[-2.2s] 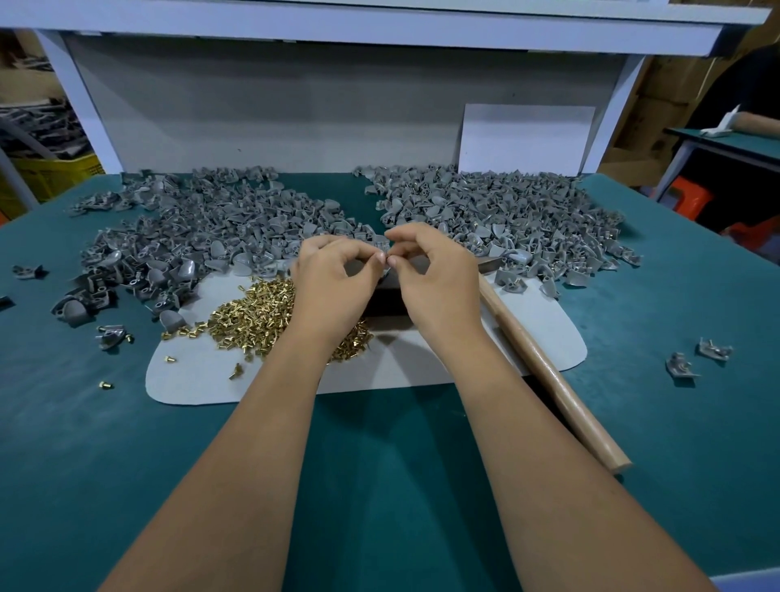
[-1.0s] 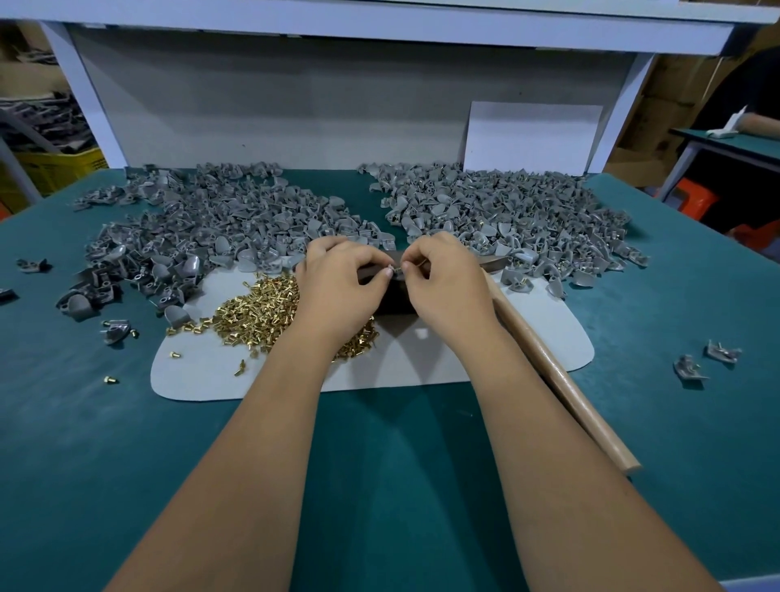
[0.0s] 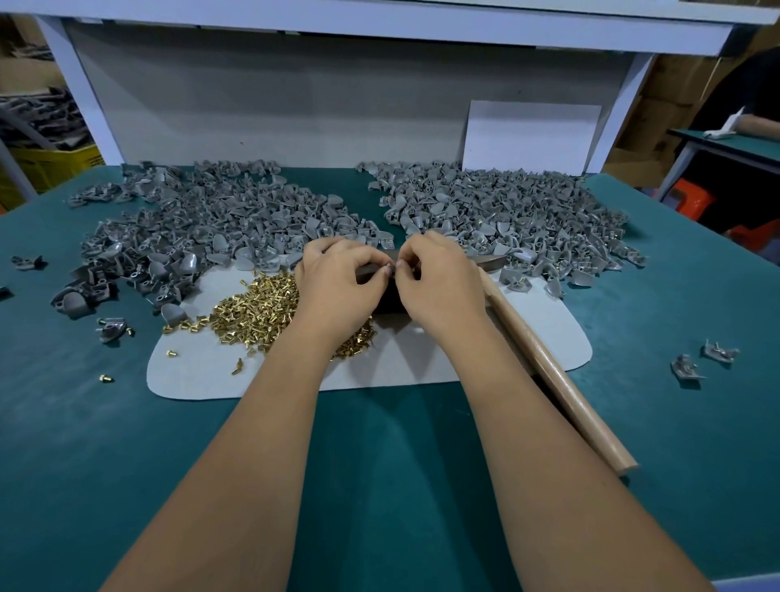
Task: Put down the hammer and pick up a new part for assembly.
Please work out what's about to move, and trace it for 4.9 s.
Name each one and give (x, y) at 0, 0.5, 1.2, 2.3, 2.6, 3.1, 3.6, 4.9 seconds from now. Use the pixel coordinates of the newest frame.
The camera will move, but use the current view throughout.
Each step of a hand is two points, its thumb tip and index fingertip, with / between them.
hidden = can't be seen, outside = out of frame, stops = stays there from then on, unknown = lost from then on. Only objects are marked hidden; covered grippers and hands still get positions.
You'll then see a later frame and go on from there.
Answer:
hammer with wooden handle: (536, 354) (536, 354) (536, 354) (536, 354) (536, 354) (536, 354) (536, 354) (527, 335)
right hand: (400, 261)/(401, 267) (398, 260)/(395, 260) (417, 247)/(404, 252) (403, 261)/(399, 269) (404, 263)/(399, 269) (420, 248)/(402, 250) (405, 261)/(399, 264) (499, 297)/(520, 314)

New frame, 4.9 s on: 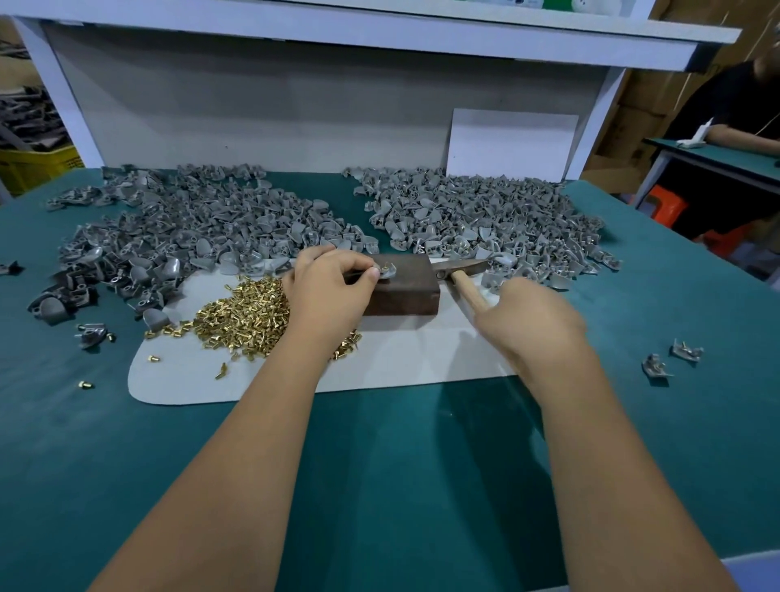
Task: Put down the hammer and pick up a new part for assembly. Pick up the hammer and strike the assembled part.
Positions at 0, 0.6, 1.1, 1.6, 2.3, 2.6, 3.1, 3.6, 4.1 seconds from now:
hammer with wooden handle: (507, 337) (525, 264) (501, 291) (493, 268) (492, 274) (500, 268) (498, 303) (493, 291) (508, 289)
right hand: (481, 300)/(501, 316) (499, 246)/(506, 253) (458, 270)/(439, 228) (462, 255)/(449, 201) (456, 264)/(440, 211) (464, 255)/(450, 201) (456, 280)/(431, 235) (453, 271)/(431, 228) (486, 263)/(493, 267)

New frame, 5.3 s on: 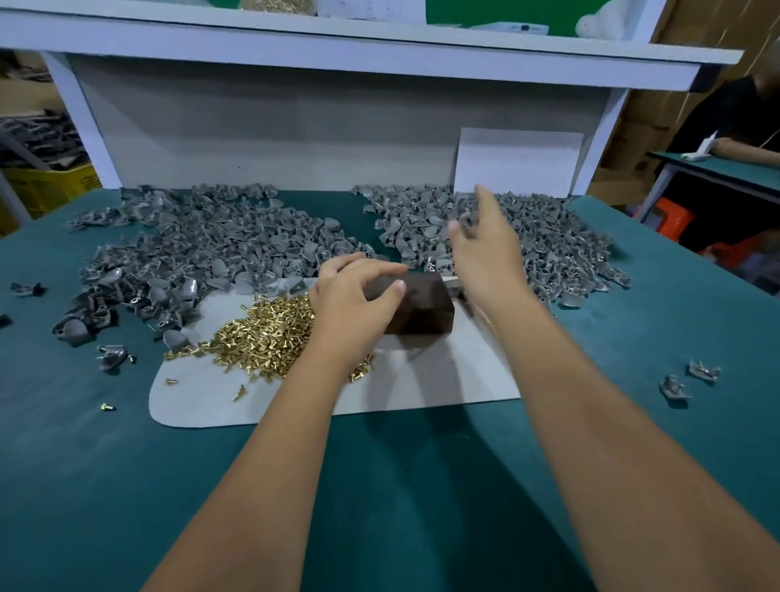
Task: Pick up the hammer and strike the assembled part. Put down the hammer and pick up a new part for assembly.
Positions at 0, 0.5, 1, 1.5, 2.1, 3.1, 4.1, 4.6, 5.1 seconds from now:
small gray plastic clip: hidden hidden (294, 286) (352, 263) (396, 289) stops
left hand: (399, 279)/(408, 263) (304, 295)/(304, 264) (289, 297)/(298, 285) (349, 272)/(351, 241) (389, 291)/(392, 280) (391, 291)/(393, 288) stops
right hand: (449, 222)/(461, 193) (327, 323)/(324, 318) (318, 348)/(315, 349) (387, 290)/(376, 281) (403, 278)/(402, 270) (397, 282)/(394, 286) (420, 277)/(404, 274) (396, 285)/(393, 289) (400, 280)/(401, 292)

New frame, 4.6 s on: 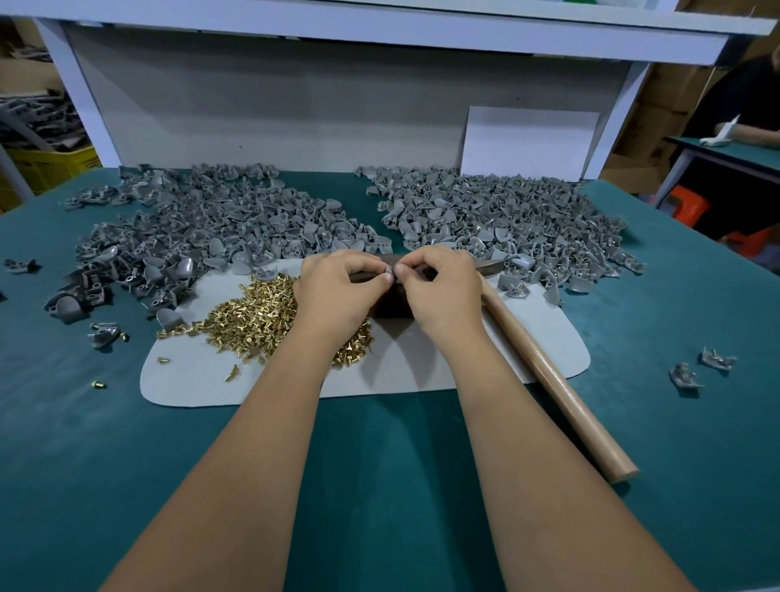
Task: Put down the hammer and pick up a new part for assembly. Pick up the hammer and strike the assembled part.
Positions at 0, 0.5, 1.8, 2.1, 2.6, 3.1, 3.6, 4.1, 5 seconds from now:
hammer with wooden handle: (536, 360) (536, 360) (536, 360) (530, 350) (535, 303) (524, 310) (510, 309) (509, 284) (514, 300)
right hand: (394, 266)/(391, 269) (399, 261)/(400, 272) (437, 266)/(433, 248) (491, 305)/(503, 295) (480, 262)/(480, 241) (462, 278)/(441, 232) (457, 275)/(441, 224) (462, 262)/(448, 211) (461, 272)/(442, 215)

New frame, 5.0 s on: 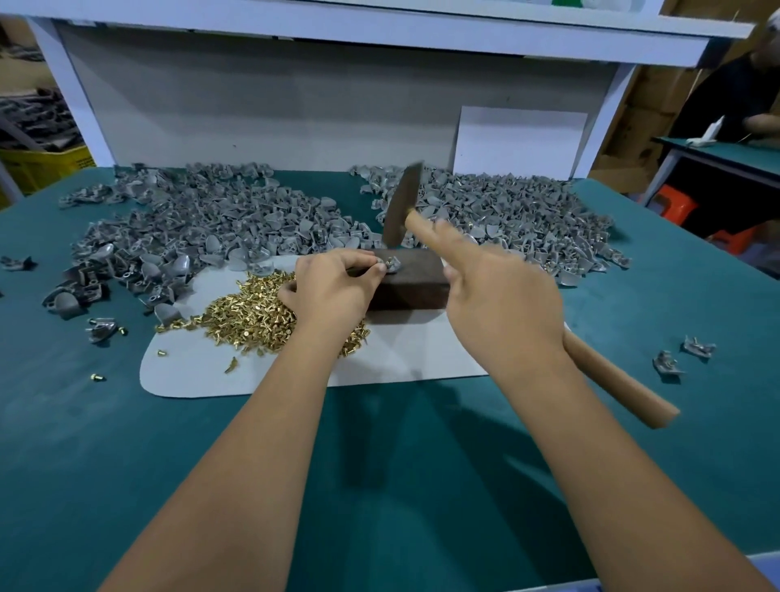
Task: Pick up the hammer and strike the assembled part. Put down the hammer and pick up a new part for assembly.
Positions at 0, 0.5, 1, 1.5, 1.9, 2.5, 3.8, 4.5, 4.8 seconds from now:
hammer with wooden handle: (502, 288) (501, 281) (502, 295) (507, 270) (505, 257) (519, 321) (526, 354) stops
left hand: (381, 258)/(382, 271) (382, 257)/(384, 273) (382, 256)/(386, 273) (383, 256)/(384, 270) (381, 254)/(384, 265) (377, 254)/(383, 262) (377, 256)/(387, 257) stops
right hand: (452, 265)/(433, 210) (456, 255)/(440, 203) (454, 268)/(438, 217) (464, 247)/(454, 192) (467, 226)/(460, 183) (496, 290)/(496, 282) (389, 252)/(390, 261) (399, 256)/(395, 267) (399, 255)/(394, 267)

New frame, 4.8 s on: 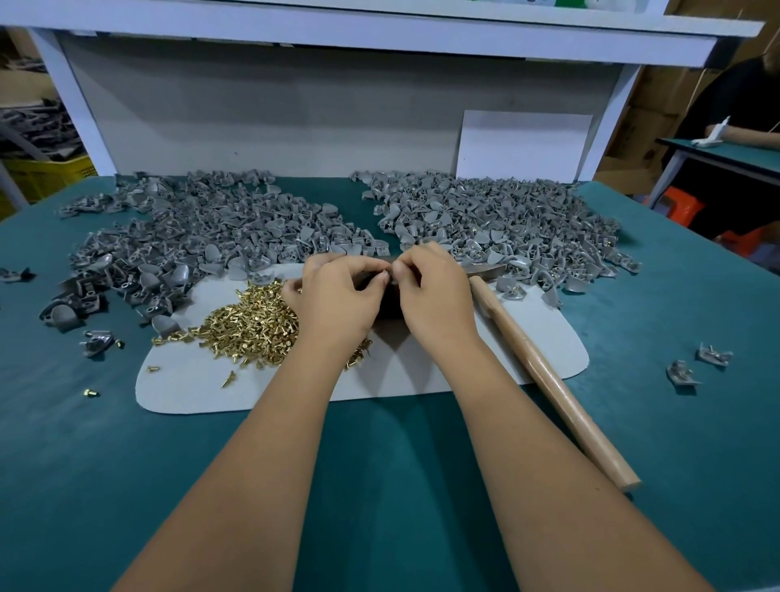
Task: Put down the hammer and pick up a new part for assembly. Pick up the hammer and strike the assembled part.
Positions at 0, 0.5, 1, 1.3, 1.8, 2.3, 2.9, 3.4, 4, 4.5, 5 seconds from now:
hammer with wooden handle: (536, 366) (536, 366) (536, 366) (536, 366) (529, 349) (553, 296) (511, 308) (521, 282) (530, 342) (530, 356) (530, 356)
small gray plastic clip: (390, 272) (393, 265) (393, 267) (395, 269) (395, 276) (395, 277) (394, 278) (392, 274) (401, 257) (409, 260) hidden
left hand: (383, 268)/(392, 263) (380, 260)/(394, 255) (382, 261)/(393, 255) (383, 268)/(391, 259) (387, 266)/(390, 249) (386, 268)/(387, 265) (391, 270)/(386, 278) (385, 265)/(385, 277) (392, 250)/(398, 254) (402, 258)/(405, 244) (332, 271)/(358, 248)
right hand: (402, 263)/(397, 275) (417, 263)/(395, 251) (404, 276)/(390, 256) (394, 277)/(385, 253) (499, 315)/(510, 316) (518, 268)/(532, 276) (466, 277)/(440, 221) (503, 256)/(494, 224) (506, 311)/(508, 304) (415, 261)/(408, 251) (384, 266)/(388, 225)

